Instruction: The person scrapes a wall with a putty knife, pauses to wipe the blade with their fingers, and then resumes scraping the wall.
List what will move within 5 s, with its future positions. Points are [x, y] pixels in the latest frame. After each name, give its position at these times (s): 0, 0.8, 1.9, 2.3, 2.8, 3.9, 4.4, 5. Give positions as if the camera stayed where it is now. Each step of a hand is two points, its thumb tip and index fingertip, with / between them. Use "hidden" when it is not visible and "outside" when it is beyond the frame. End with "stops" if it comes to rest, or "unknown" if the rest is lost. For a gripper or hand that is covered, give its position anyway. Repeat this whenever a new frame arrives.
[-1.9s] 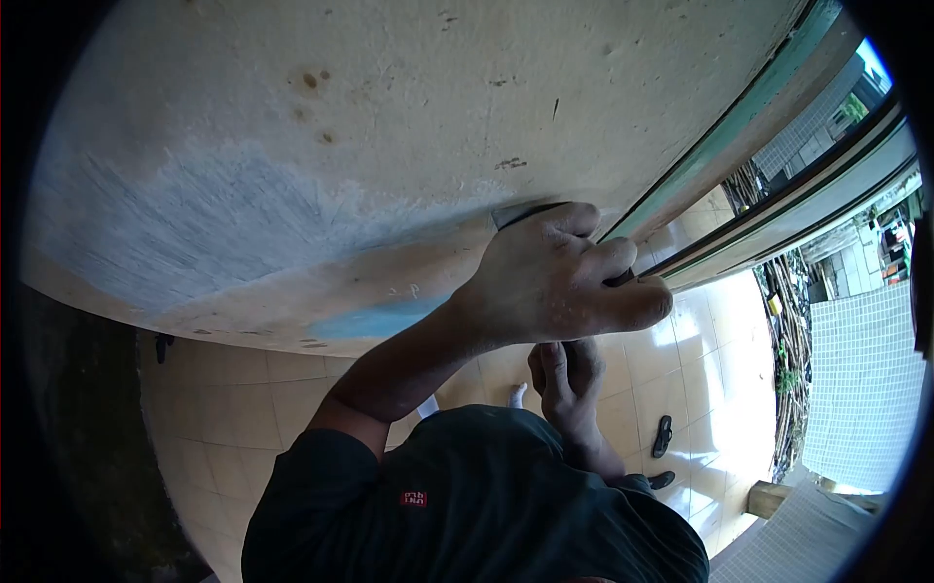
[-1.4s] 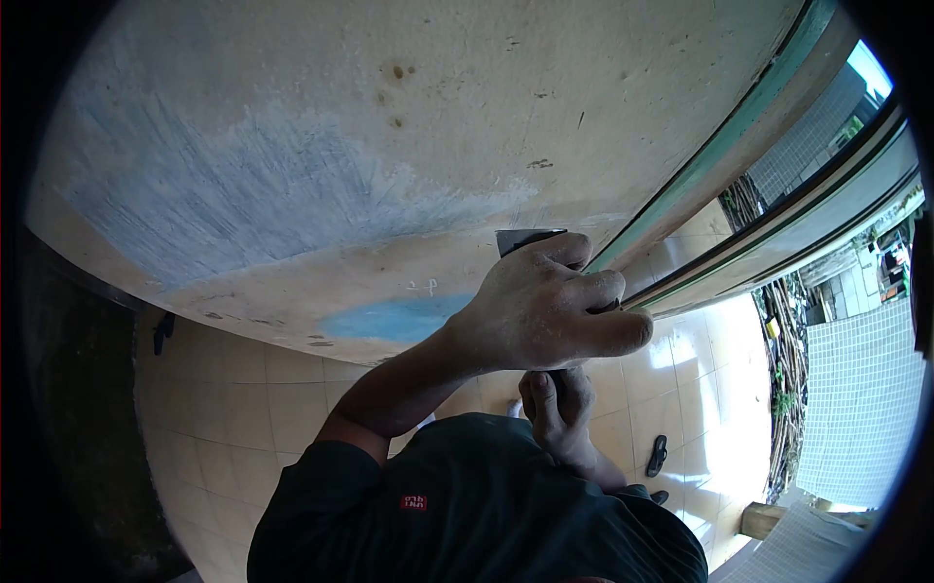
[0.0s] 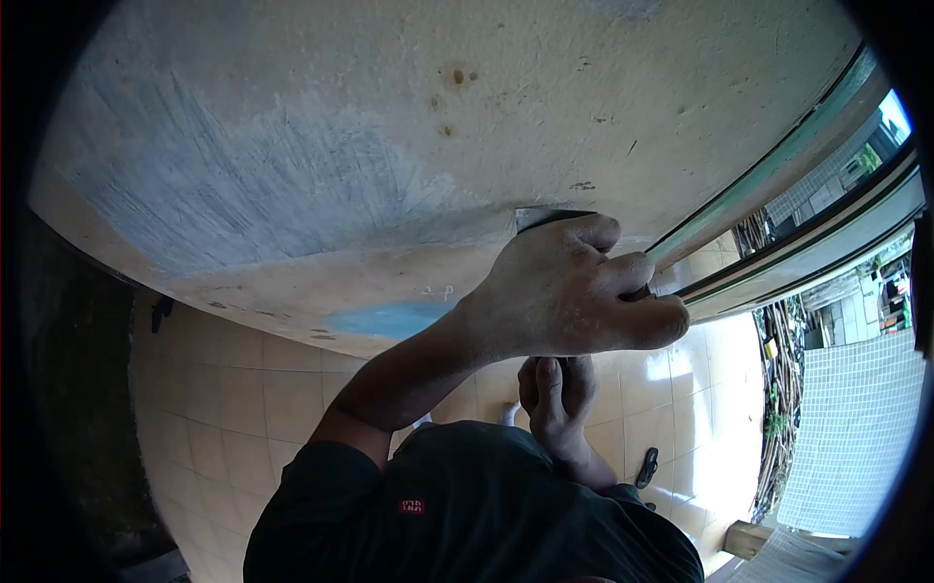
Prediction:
left hand: [640, 326]/[644, 321] [652, 322]/[654, 314] [623, 318]/[632, 317] [621, 328]/[627, 322] [625, 334]/[631, 325] [644, 326]/[657, 318] [632, 324]/[642, 316] [612, 339]/[626, 329]

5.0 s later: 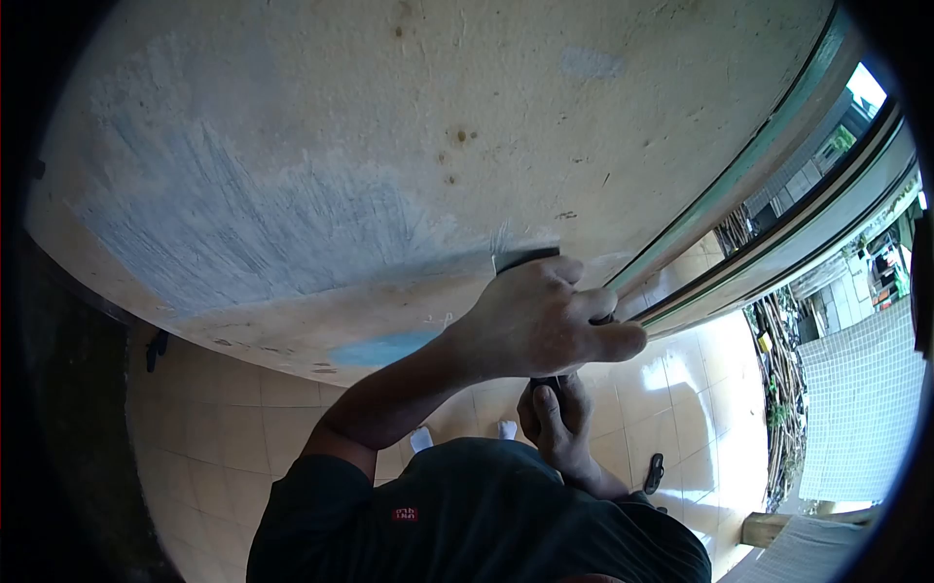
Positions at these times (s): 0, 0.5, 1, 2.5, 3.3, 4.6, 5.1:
putty knife with black and red handle: [541, 326] [532, 316] [537, 313] [584, 372] [575, 331] [642, 283] [647, 257]
left hand: [607, 346]/[618, 335] [603, 336]/[613, 323] [615, 339]/[620, 333] [629, 415]/[645, 404] [630, 340]/[630, 332] [692, 276]/[707, 284] [709, 273]/[719, 266]
right hand: [544, 387]/[529, 368] [532, 371]/[517, 361] [541, 383]/[526, 366] [569, 428]/[585, 391] [558, 386]/[562, 341] [634, 342]/[628, 287] [635, 323]/[616, 284]

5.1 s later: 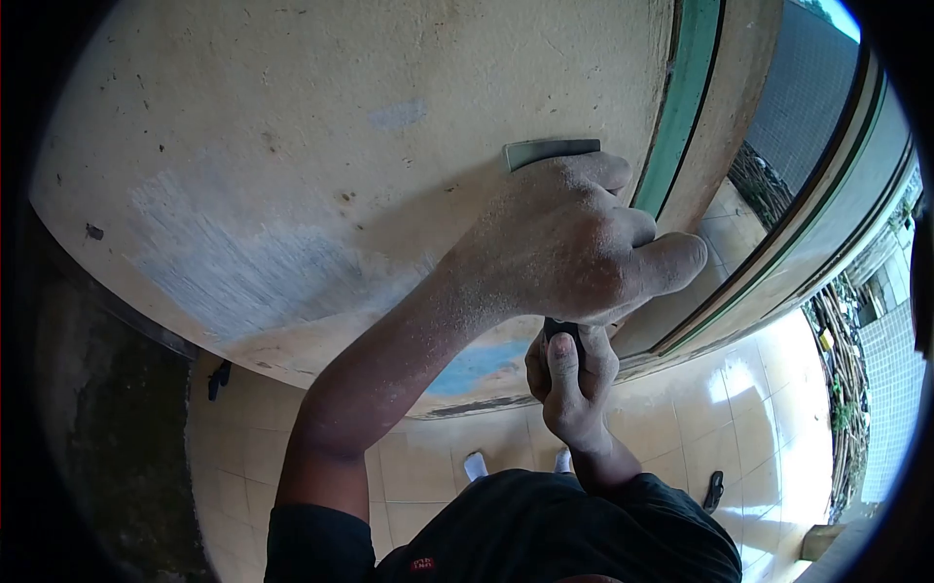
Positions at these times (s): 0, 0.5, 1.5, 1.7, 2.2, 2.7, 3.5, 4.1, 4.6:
putty knife with black and red handle: [560, 265] [564, 261] [577, 263] [574, 291] [568, 264] [571, 321] [567, 314] [564, 290] [564, 315]
left hand: [642, 272]/[636, 263] [633, 260]/[634, 255] [639, 227]/[668, 221] [622, 266]/[636, 270] [634, 247]/[642, 243] [657, 302]/[643, 298] [649, 301]/[633, 295] [639, 284]/[642, 272] [638, 300]/[631, 287]
right hand: [562, 335]/[544, 297] [570, 329]/[548, 322] [591, 329]/[579, 272] [585, 343]/[569, 311] [577, 327]/[565, 289] [582, 372]/[566, 349] [582, 365]/[565, 353] [570, 352]/[567, 358] [576, 372]/[560, 365]

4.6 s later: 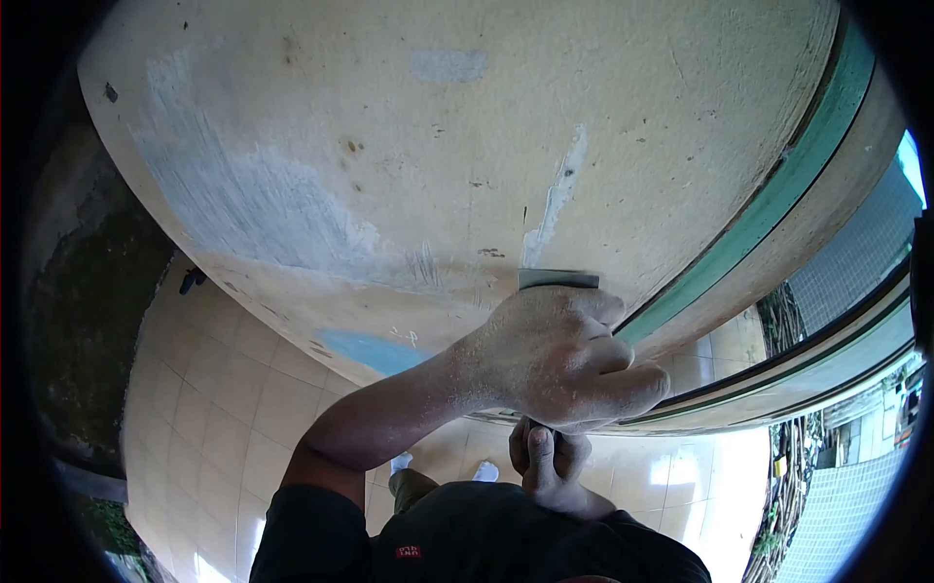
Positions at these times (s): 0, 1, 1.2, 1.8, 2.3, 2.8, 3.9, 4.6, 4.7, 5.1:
putty knife with black and red handle: [549, 372] [541, 355] [537, 379] [541, 352] [525, 389] [521, 384] [529, 346] [552, 348] [551, 362] [586, 421]
left hand: [636, 389]/[637, 378] [630, 376]/[620, 376] [610, 390]/[612, 384] [601, 354]/[608, 366] [604, 384]/[599, 393] [597, 380]/[586, 389] [597, 351]/[593, 368] [612, 328]/[627, 342] [611, 322]/[629, 335] [504, 440]/[485, 442]
right hand: [536, 432]/[523, 418] [525, 418]/[518, 396] [529, 428]/[518, 408] [527, 403]/[521, 371] [517, 434]/[509, 405] [515, 431]/[506, 408] [519, 415]/[518, 371] [546, 401]/[558, 346] [546, 413]/[554, 358] [579, 463]/[554, 446]

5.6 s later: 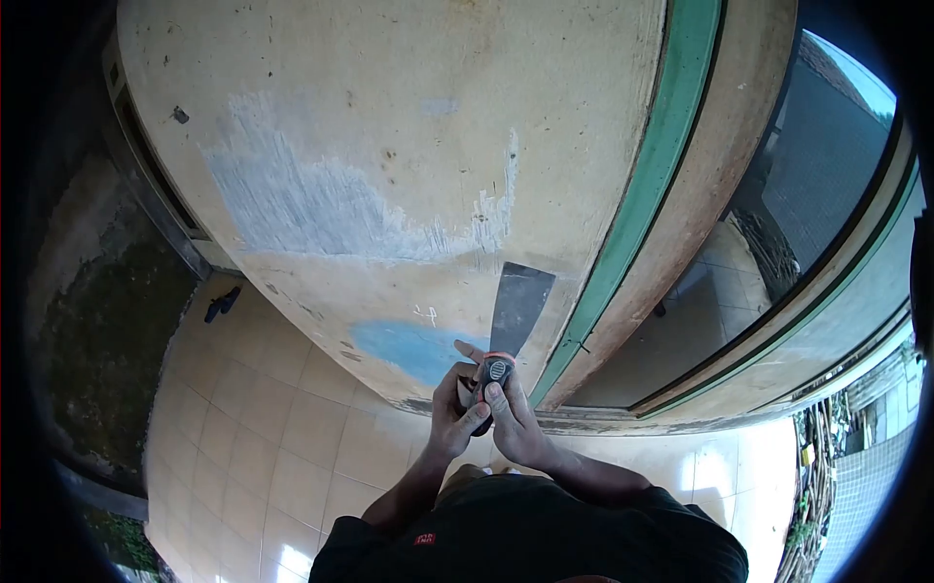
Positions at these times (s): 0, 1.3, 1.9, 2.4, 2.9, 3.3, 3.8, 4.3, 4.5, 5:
putty knife with black and red handle: [502, 351] [430, 301] [430, 313] [426, 304] [429, 315] [426, 305] [433, 304] [434, 315] [436, 301] [444, 317]
left hand: [486, 406]/[483, 377] [424, 358]/[417, 351] [426, 368]/[415, 361] [416, 360]/[411, 357] [419, 365]/[412, 360] [416, 359]/[412, 356] [424, 363]/[419, 359] [429, 372]/[422, 369] [428, 360]/[421, 358] [434, 370]/[425, 365]
right hand: [487, 386]/[476, 357] [371, 307]/[388, 284] [392, 299]/[376, 283] [381, 291]/[370, 277] [389, 298]/[369, 283] [378, 293]/[367, 278] [382, 292]/[373, 275] [367, 303]/[374, 281] [369, 297]/[407, 288] [400, 297]/[418, 298]

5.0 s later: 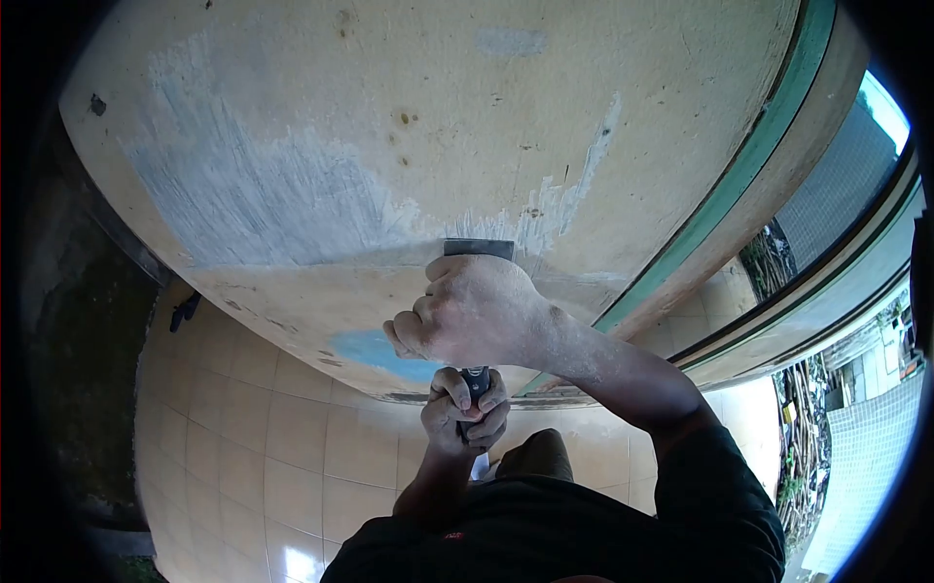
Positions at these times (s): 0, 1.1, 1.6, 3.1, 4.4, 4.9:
putty knife with black and red handle: [476, 341] [475, 353] [461, 324] [481, 333] [461, 363] [463, 331]
left hand: [469, 408]/[457, 403] [477, 428]/[464, 423] [458, 406]/[448, 401] [481, 400]/[469, 395] [458, 424]/[450, 421] [467, 404]/[464, 401]
right hand: [413, 320]/[441, 322] [395, 334]/[443, 333] [397, 313]/[422, 309] [417, 310]/[436, 303] [383, 369]/[437, 349] [389, 308]/[412, 298]

